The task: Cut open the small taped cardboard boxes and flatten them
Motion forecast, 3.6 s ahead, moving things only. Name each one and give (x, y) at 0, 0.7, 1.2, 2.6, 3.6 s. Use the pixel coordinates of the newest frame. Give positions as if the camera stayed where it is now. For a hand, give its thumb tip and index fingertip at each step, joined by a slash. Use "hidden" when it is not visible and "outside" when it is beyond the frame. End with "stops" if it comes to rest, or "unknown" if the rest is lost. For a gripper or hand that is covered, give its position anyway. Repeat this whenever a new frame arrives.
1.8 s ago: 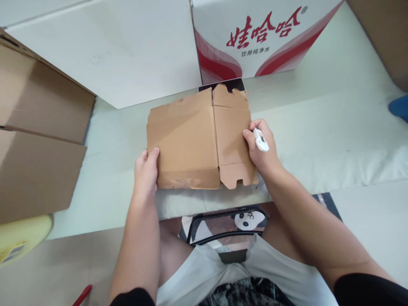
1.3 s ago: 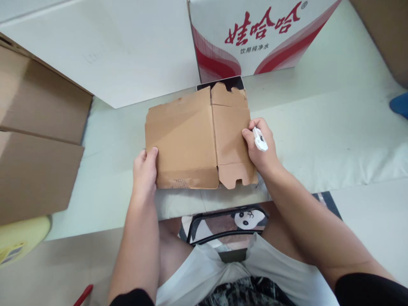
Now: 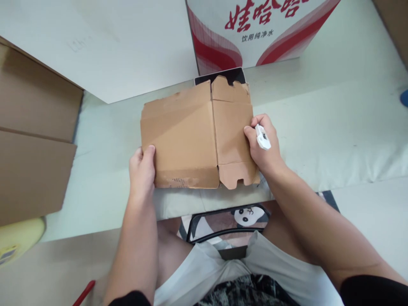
flattened brown cardboard box: (197, 136) (197, 137) (196, 137) (200, 145) (199, 144)
white utility knife: (262, 137) (257, 138) (247, 137) (230, 158) (233, 150)
right hand: (245, 132)/(254, 129) (240, 129)/(252, 129) (241, 130)/(248, 130) (223, 152)/(225, 152) (231, 148)/(228, 145)

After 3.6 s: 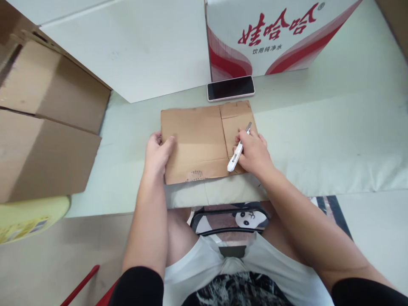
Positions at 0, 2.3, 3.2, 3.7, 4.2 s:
flattened brown cardboard box: (207, 143) (221, 97) hidden outside outside
white utility knife: (238, 150) (291, 129) outside outside (355, 67)
left hand: (174, 138)/(167, 132) (146, 125)/(195, 114) (217, 156)/(217, 155) (220, 163)/(225, 162) (202, 169)/(210, 163)
right hand: (236, 149)/(233, 145) (275, 113)/(285, 122) outside unknown

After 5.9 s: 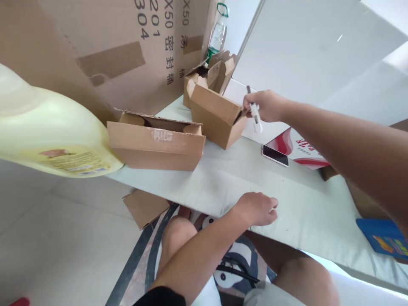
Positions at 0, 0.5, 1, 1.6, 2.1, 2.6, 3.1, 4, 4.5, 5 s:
white utility knife: (255, 113) (189, 153) (281, 173) (322, 221) (329, 207) (331, 209) (358, 224) (365, 236) (362, 237) (294, 192)
small taped cardboard box: (157, 143) (146, 145) (240, 158) (270, 178) (278, 185) (274, 183) (288, 183) (297, 195) (296, 193) (252, 176)
open brown cardboard box: (217, 115) (234, 119) stops
left hand: (272, 211)/(271, 212) (273, 211)/(269, 212) (282, 213)/(277, 218) (248, 152)/(243, 145) (272, 178)/(269, 151) (272, 193)/(265, 164) (267, 181)/(254, 193) (305, 205)/(306, 184) (304, 201)/(297, 184) (265, 163)/(249, 160)
right hand: (250, 115)/(247, 111) (189, 152)/(186, 150) (264, 168)/(278, 168) (300, 201)/(314, 208) (317, 197)/(329, 200) (321, 194)/(317, 198) (345, 208)/(344, 207) (320, 205)/(324, 205) (315, 218)/(312, 217) (294, 197)/(292, 188)

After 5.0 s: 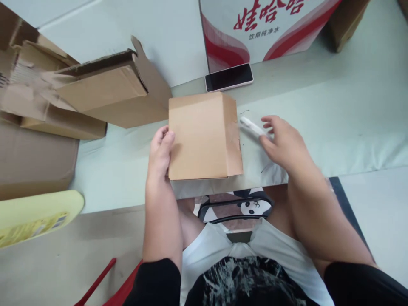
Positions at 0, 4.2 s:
small taped cardboard box: (204, 136) (199, 127)
left hand: (170, 131)/(173, 129) (126, 122)/(147, 115)
right hand: (254, 137)/(252, 123) (246, 134)/(268, 129)

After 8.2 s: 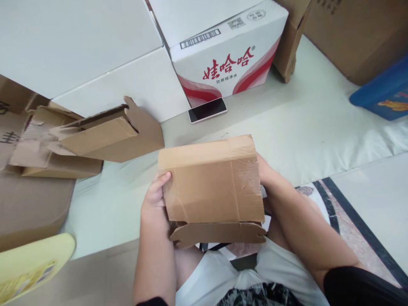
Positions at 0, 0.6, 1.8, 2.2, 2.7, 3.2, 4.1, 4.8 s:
white utility knife: hidden hidden (218, 169) (202, 172) (90, 144) (155, 228) (189, 227) (237, 162)
small taped cardboard box: (214, 189) (185, 149) (282, 44) stops
open brown cardboard box: (112, 134) (112, 134) (112, 134) (112, 134) (90, 157) (150, 206) (141, 202) (190, 157)
left hand: (173, 173)/(174, 169) (139, 162)/(140, 161) (156, 166)/(154, 175) (129, 192)/(129, 201) (108, 191)/(109, 203) (106, 198)/(106, 194) (142, 168)/(146, 156) (137, 202)/(129, 158)
right hand: (225, 162)/(227, 163) (265, 159)/(229, 150) (312, 24)/(307, 44) (218, 166)/(219, 164) (127, 139)/(115, 127) (187, 191)/(190, 191) (221, 185)/(213, 182) (250, 169)/(233, 159)

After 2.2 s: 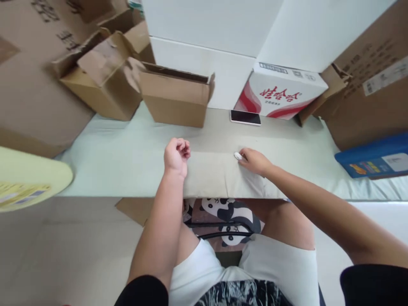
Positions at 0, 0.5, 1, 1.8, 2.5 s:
white utility knife: (239, 156) (184, 89) (259, 161) (311, 156) (335, 136)
open brown cardboard box: (173, 95) (170, 98) (219, 157) (258, 141) (264, 136)
left hand: (182, 143)/(178, 151) (164, 134)/(160, 144) (179, 135)/(179, 132) (219, 126)/(218, 121) (230, 144)/(226, 113)
right hand: (239, 161)/(241, 160) (193, 102)/(188, 88) (252, 157)/(252, 158) (278, 162)/(274, 157) (304, 157)/(278, 153)

